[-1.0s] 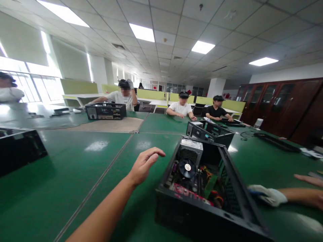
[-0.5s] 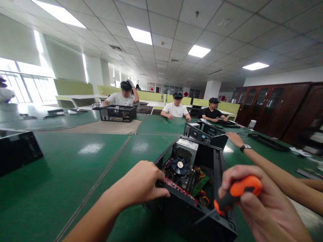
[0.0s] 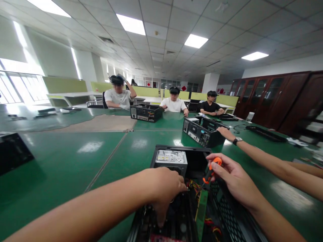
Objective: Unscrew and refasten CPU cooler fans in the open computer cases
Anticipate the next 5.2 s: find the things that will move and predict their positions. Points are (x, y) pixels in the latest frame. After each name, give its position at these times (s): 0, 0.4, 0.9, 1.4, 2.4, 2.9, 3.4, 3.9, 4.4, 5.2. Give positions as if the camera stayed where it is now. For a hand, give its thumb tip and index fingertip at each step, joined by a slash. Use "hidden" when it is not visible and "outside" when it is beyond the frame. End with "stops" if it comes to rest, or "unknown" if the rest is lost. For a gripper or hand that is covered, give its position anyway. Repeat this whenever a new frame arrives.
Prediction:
orange and black screwdriver: (210, 171) (211, 173) (211, 173) (192, 180) (170, 178) (163, 189) (208, 120) (190, 137) (173, 154) (192, 176)
black computer case with red card: (187, 205) (187, 205) (187, 205) (183, 204) (178, 207) (174, 212) (107, 201) (32, 157) stops
black computer case with teal fan: (204, 132) (204, 132) (204, 132) (204, 132) (204, 132) (204, 132) (204, 132) (217, 164) (182, 199) (181, 190)
left hand: (162, 225)/(186, 195) (165, 219)/(179, 186) (174, 221)/(177, 185) (166, 169)/(158, 182) (165, 168)/(158, 184) (152, 170)/(154, 187) (71, 167)/(66, 184) (62, 147)/(66, 144) (142, 153)/(151, 154) (154, 162)/(146, 177)
right hand: (210, 163)/(206, 160) (212, 164)/(207, 161) (212, 167)/(207, 160) (196, 181)/(187, 172) (174, 180)/(162, 176) (162, 192)/(160, 187) (199, 124)/(197, 122) (200, 151)/(204, 153) (168, 161)/(166, 157) (198, 177)/(191, 180)

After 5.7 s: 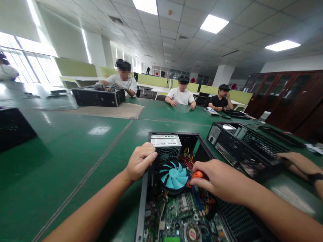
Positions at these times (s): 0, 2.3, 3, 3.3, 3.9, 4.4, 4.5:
orange and black screwdriver: (195, 178) hidden hidden hidden hidden (232, 196) (208, 173)
black computer case with teal fan: (187, 192) hidden (31, 138) stops
black computer case with yellow-logo fan: (247, 149) (247, 149) (247, 149) (247, 149) (187, 151) (175, 192) (175, 192)

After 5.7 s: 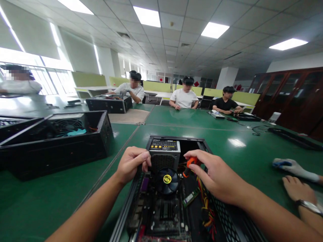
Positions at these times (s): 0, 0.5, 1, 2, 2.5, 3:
orange and black screwdriver: (190, 166) (186, 171) (188, 169) (159, 169) (160, 173) hidden
black computer case with yellow-logo fan: (179, 195) (175, 193) (174, 195) (169, 203) (170, 203) (186, 192)
left hand: (150, 155)/(150, 170) (146, 152)/(148, 171) (144, 150)/(149, 171) (141, 150)/(148, 173) (141, 151)/(148, 173) (156, 170)/(154, 186)
right hand: (192, 167)/(184, 159) (189, 173)/(182, 166) (192, 171)/(185, 164) (162, 171)/(154, 167) (156, 177)/(154, 173) (275, 193)/(269, 188)

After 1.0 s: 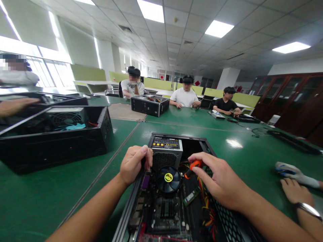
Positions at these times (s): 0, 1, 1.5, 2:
orange and black screwdriver: (192, 168) (164, 166) (164, 171) hidden
black computer case with yellow-logo fan: (179, 194) (174, 202) (175, 202) (191, 191)
left hand: (148, 147)/(152, 169) (145, 146)/(151, 171) (145, 147)/(151, 170) (160, 168)/(156, 184)
right hand: (196, 170)/(189, 163) (167, 169)/(158, 165) (160, 175)/(158, 171) (274, 195)/(268, 189)

